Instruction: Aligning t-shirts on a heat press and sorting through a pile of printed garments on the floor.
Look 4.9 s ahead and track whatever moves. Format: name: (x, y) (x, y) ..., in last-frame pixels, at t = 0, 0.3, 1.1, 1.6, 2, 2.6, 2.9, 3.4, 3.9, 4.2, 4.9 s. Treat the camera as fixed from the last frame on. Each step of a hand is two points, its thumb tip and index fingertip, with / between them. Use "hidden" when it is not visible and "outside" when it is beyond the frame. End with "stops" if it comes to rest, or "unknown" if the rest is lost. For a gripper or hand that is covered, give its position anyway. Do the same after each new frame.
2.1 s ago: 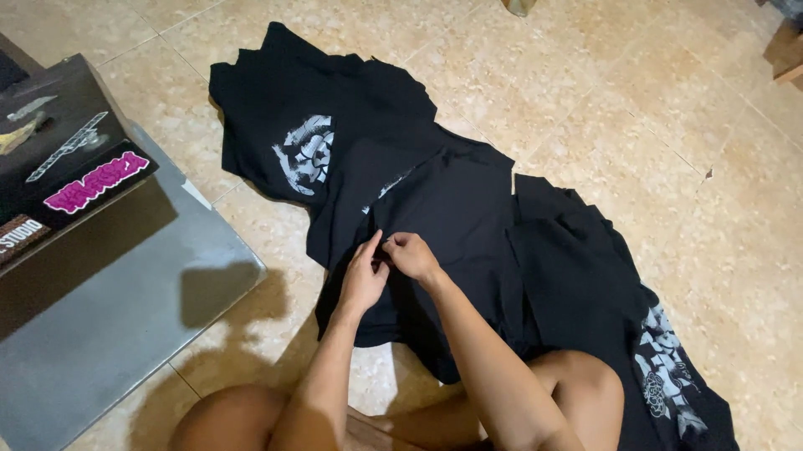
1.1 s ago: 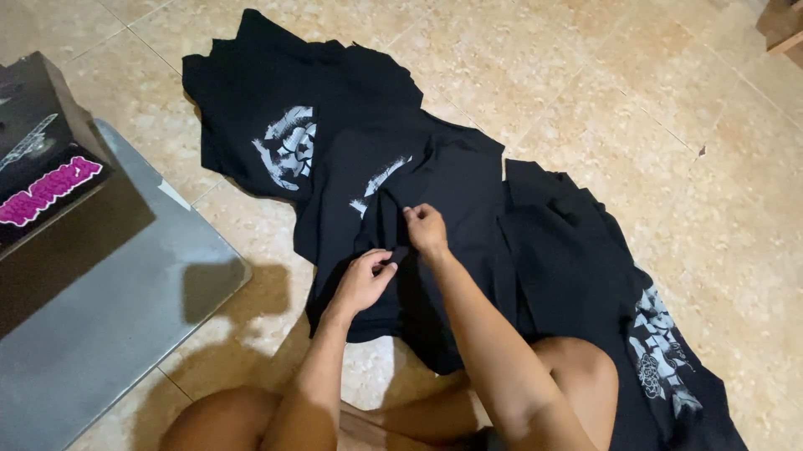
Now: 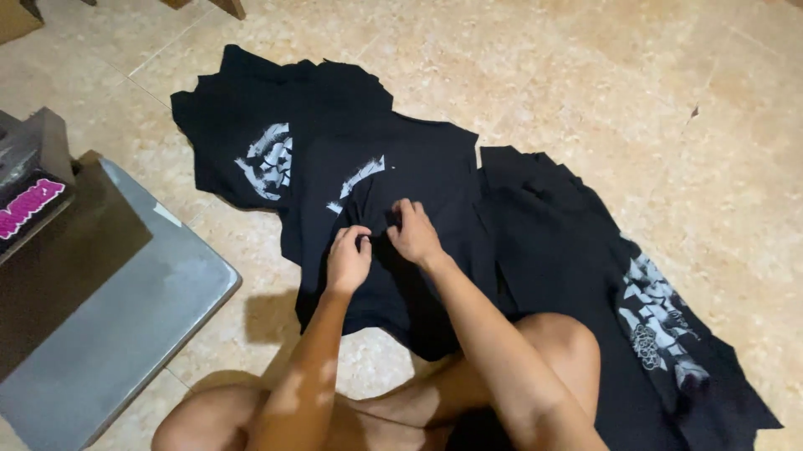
plain black cloth: (408, 238) (405, 248) (402, 263) (410, 274) (410, 278) (408, 281) (409, 288) (418, 288) (417, 291) (416, 294) (411, 285)
left hand: (365, 239)/(369, 234) (371, 246)/(374, 239) (380, 255)/(378, 239) (407, 277)/(389, 234) (407, 280)/(389, 237) (395, 262)/(389, 256) (399, 265)/(390, 258) (407, 291)/(399, 250) (408, 290)/(406, 269) (399, 270)/(392, 260) (383, 258)/(383, 259)
right hand: (393, 228)/(395, 210) (376, 247)/(364, 213) (397, 255)/(396, 242) (406, 254)/(410, 254) (404, 254)/(405, 248) (408, 268)/(398, 249) (406, 257)/(405, 254) (411, 256)/(406, 249) (413, 262)/(412, 265) (403, 280)/(399, 253) (422, 250)/(427, 243)

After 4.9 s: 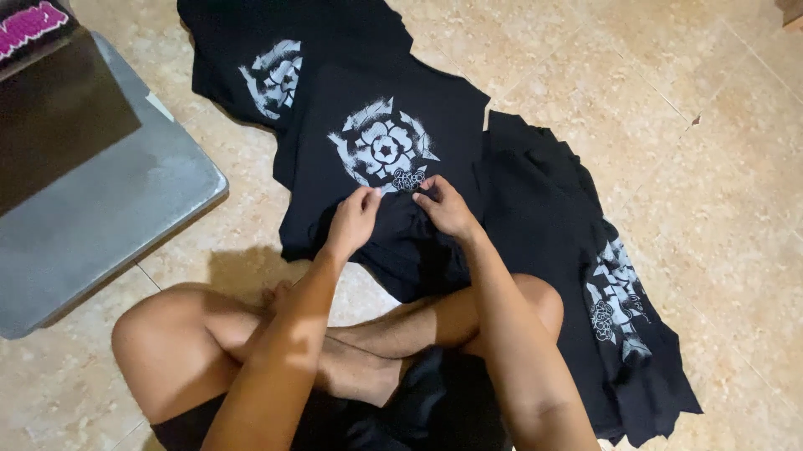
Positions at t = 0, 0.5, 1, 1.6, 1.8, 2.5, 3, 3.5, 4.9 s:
plain black cloth: (399, 228) (415, 215) (440, 160) (427, 190) (422, 191) (447, 156) (402, 174) (302, 263) (264, 256)
black shirt panel with white flower print: (385, 148) (385, 148) (385, 148) (385, 148) (385, 148) (385, 148) (385, 148) (385, 148) (406, 156)
left hand: (379, 193)/(378, 196) (395, 179)/(390, 182) (423, 143)/(413, 128) (391, 146)/(389, 140) (384, 149)/(380, 133) (435, 137)/(444, 154) (377, 143)/(370, 138) (303, 241)/(297, 230) (298, 138)/(282, 157)
right hand: (416, 198)/(422, 192) (436, 167)/(437, 160) (449, 137)/(435, 138) (475, 149)/(460, 151) (479, 148)/(430, 148) (455, 154)/(462, 145) (406, 164)/(415, 131) (352, 251)/(363, 254) (520, 147)/(508, 163)

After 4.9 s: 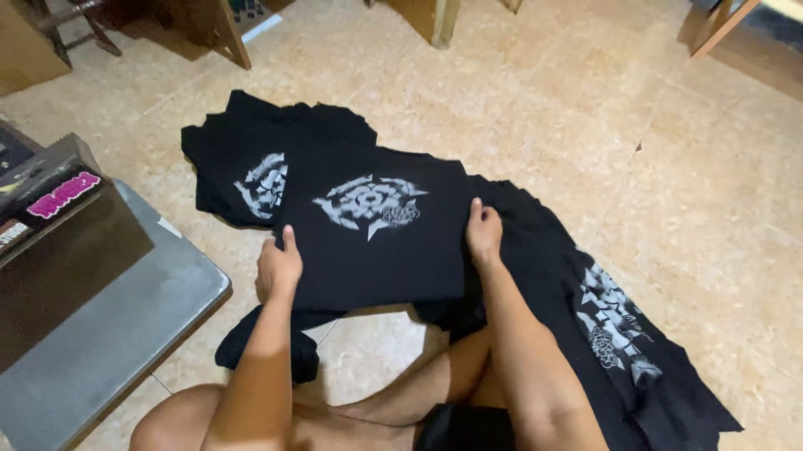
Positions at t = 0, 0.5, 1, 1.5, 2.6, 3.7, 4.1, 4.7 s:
black shirt panel with white flower print: (373, 225) (426, 202) (415, 195) (378, 205) (362, 238) (369, 244) stops
left hand: (285, 227)/(274, 246) (282, 190)/(284, 204) (278, 206)/(284, 229) (271, 233)/(278, 255) (317, 280)/(300, 265) (352, 275)/(337, 253) (353, 275)/(336, 256) (347, 269)/(332, 249)
right hand: (477, 199)/(473, 214) (536, 172)/(523, 175) (536, 180)/(523, 185) (496, 193)/(483, 200) (434, 247)/(443, 235) (430, 252)/(442, 237) stops

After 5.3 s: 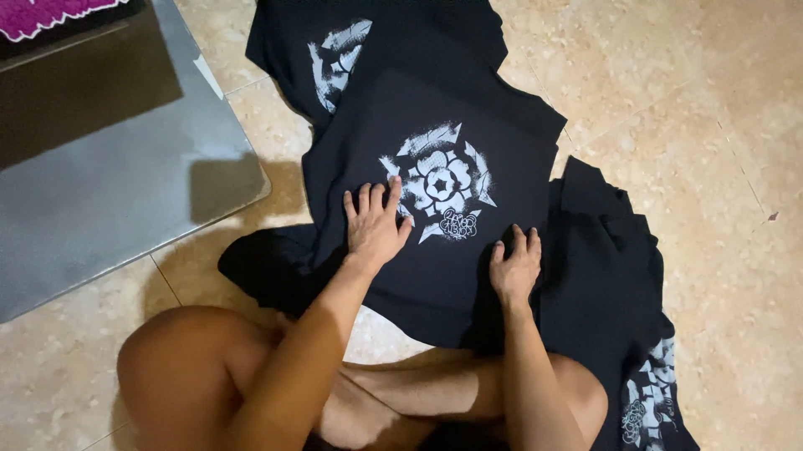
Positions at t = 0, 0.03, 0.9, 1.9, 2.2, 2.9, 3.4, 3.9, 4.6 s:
left hand: (410, 220)/(396, 181) (409, 220)/(395, 182) (407, 221)/(386, 175) (428, 234)/(412, 197) (435, 245)/(422, 205) (428, 225)/(409, 189) (428, 227)/(411, 193) (423, 212)/(404, 170) (443, 163)/(426, 127)

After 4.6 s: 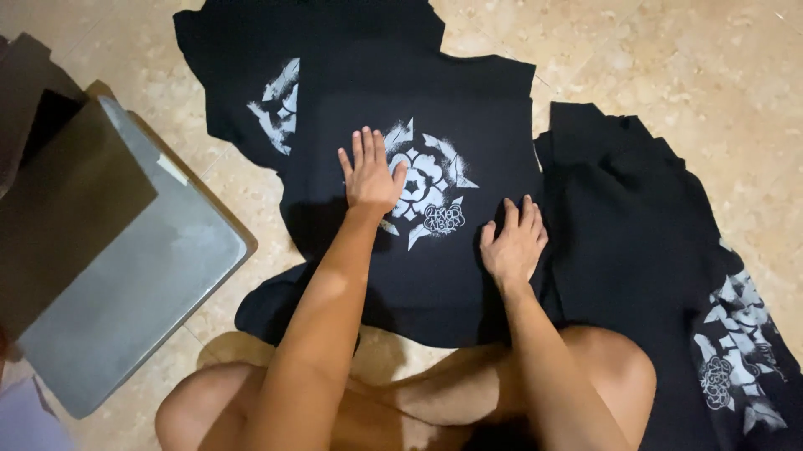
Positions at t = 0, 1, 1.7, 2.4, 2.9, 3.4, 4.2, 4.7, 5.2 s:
left hand: (404, 162)/(377, 134) (484, 197)/(470, 161) (409, 256)/(393, 219) (389, 244)/(359, 219) (389, 245)/(362, 219) (390, 246)/(363, 219) (419, 244)/(407, 215) (424, 248)/(412, 213) (430, 261)/(408, 227)
right hand: (491, 225)/(507, 202) (486, 227)/(505, 203) (487, 228)/(504, 202) (430, 231)/(442, 198) (426, 226)/(445, 194) (445, 223)/(462, 185) (473, 226)/(498, 201) stops

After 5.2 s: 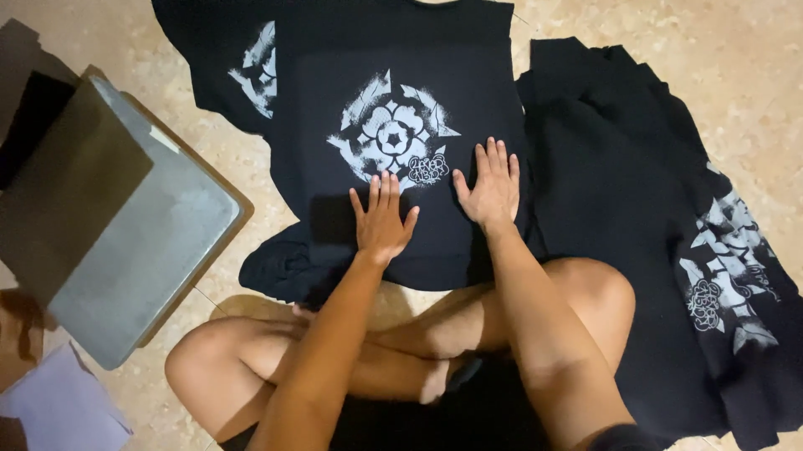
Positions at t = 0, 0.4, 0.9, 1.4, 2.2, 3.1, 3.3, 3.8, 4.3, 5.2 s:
left hand: (416, 208)/(394, 177) (413, 211)/(391, 178) (414, 217)/(397, 185) (402, 216)/(381, 184) (377, 199)/(351, 171) stops

